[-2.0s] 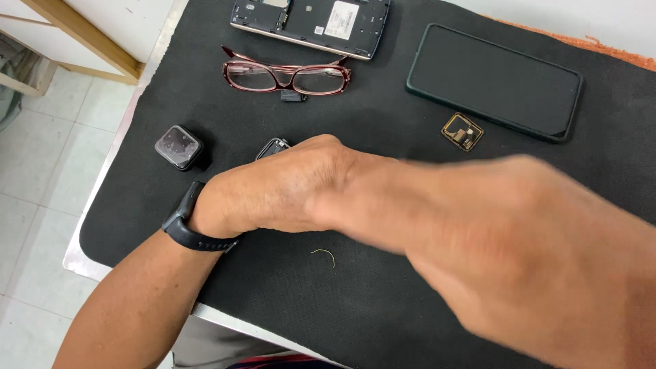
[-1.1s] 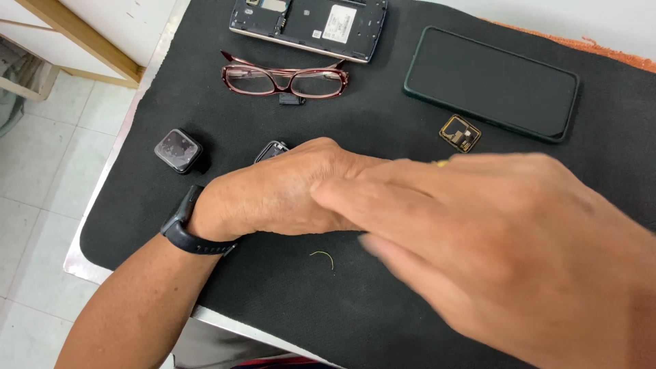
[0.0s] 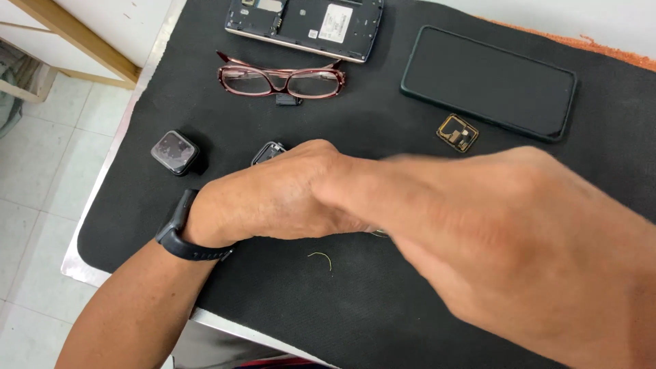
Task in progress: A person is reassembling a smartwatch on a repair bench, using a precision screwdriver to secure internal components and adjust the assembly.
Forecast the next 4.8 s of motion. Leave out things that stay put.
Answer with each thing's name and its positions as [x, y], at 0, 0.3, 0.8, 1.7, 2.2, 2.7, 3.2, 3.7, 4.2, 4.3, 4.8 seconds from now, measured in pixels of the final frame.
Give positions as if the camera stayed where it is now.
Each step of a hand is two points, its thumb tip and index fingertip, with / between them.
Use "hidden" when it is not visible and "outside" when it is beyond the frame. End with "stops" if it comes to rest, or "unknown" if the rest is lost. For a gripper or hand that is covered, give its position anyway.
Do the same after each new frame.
gold open smartwatch case: hidden hidden hidden [376, 209] [381, 206] [387, 202] [386, 202] [385, 198] [394, 160] [392, 147] [404, 142]
gold precision screwdriver: hidden hidden hidden hidden hidden hidden hidden [462, 172] [545, 152] [528, 170] [451, 205]
left hand: [374, 219]/[360, 220] [375, 214]/[349, 216] [380, 223]/[354, 222] [378, 217]/[345, 214] [380, 221]/[359, 221] [374, 222]/[376, 207] [375, 232]/[428, 199] [380, 216]/[413, 192] [374, 171]/[415, 140] [373, 159]/[412, 123] [385, 148]/[422, 117]
right hand: [400, 167]/[416, 218] [400, 173]/[414, 213] [396, 177]/[359, 187] [396, 183]/[368, 198] [411, 180]/[386, 214] [406, 188]/[377, 193] [403, 161]/[393, 163] [434, 159]/[412, 153] [523, 125]/[521, 106] [540, 131]/[531, 118] [445, 166]/[441, 169]

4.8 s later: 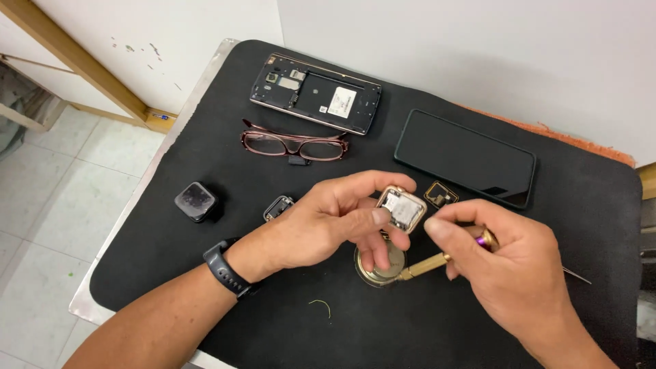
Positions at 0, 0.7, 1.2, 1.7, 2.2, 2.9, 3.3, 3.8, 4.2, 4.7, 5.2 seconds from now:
gold open smartwatch case: [401, 209] [423, 226] [401, 205] [393, 200] [387, 192] [395, 223] [396, 238] [401, 254] [392, 252] [385, 252] [387, 254]
gold precision screwdriver: [439, 260] [433, 271] [489, 260] [487, 240] [483, 240] [485, 240] [510, 269] [482, 269] [474, 273] [470, 278] [471, 277]
left hand: [386, 215]/[415, 189] [411, 221]/[440, 211] [384, 195]/[413, 186] [374, 192]/[407, 179] [366, 179]/[406, 171] [401, 224]/[417, 209] [397, 235]/[408, 227] [395, 253]/[419, 233] [394, 262]/[414, 243] [385, 282]/[403, 253] [386, 277]/[402, 249]
right hand: [433, 227]/[430, 229] [434, 240]/[428, 253] [470, 241]/[467, 215] [469, 241]/[469, 200] [466, 240]/[468, 201] [463, 233]/[465, 203] [481, 250]/[513, 223] [446, 243]/[476, 239] [437, 249]/[468, 245] stops

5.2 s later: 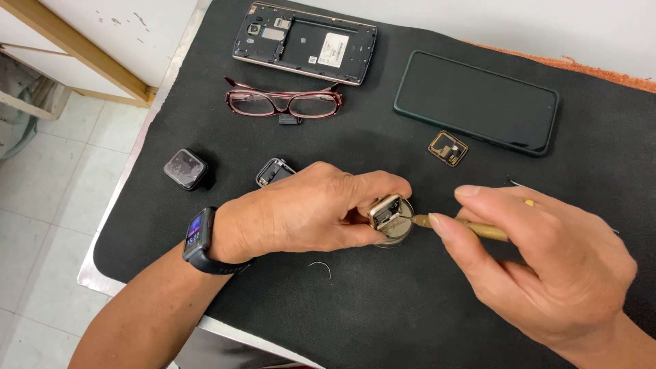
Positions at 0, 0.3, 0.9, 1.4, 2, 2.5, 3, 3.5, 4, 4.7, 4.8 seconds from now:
gold precision screwdriver: [478, 230] [477, 229] hidden hidden [456, 197] [452, 198] [452, 200] [450, 201] [412, 212] [425, 197] [436, 195]
left hand: [386, 236]/[401, 205] [386, 237]/[403, 204] [379, 239]/[420, 196] [378, 238]/[418, 199] [384, 238]/[400, 214] [384, 237]/[404, 211] [384, 238]/[403, 213] [384, 237]/[399, 217] [383, 237]/[406, 207] stops
right hand: [442, 206]/[474, 196] [440, 204]/[472, 195] [417, 181]/[434, 217] [415, 192]/[439, 222] [434, 180]/[419, 180] [428, 185]/[414, 179] [428, 185]/[414, 182] [429, 182]/[413, 185] [440, 186]/[412, 182] [431, 192]/[399, 163] [423, 179]/[409, 178]

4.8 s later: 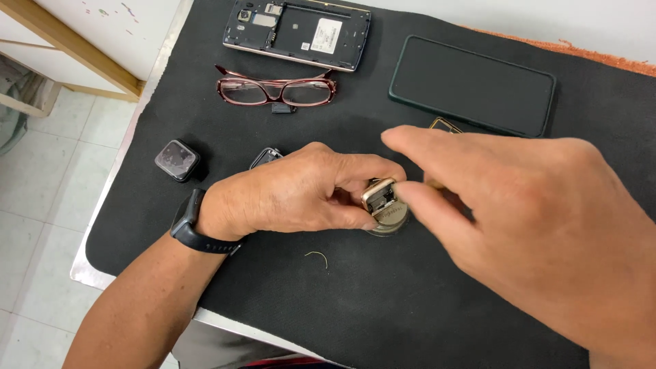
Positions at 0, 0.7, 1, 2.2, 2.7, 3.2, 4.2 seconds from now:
gold precision screwdriver: [433, 182] [414, 189] hidden hidden [437, 184] [408, 197] hidden
left hand: [373, 225]/[402, 199] [374, 225]/[402, 196] [373, 226]/[397, 194] [373, 222]/[364, 194] [376, 223]/[400, 198] [376, 222]/[391, 204] [373, 223]/[411, 187]
right hand: [418, 166]/[405, 165] [423, 176]/[386, 167] [412, 159]/[397, 183] [415, 182]/[356, 170] [428, 171]/[402, 150] [432, 189]/[403, 153] [411, 173]/[389, 176]

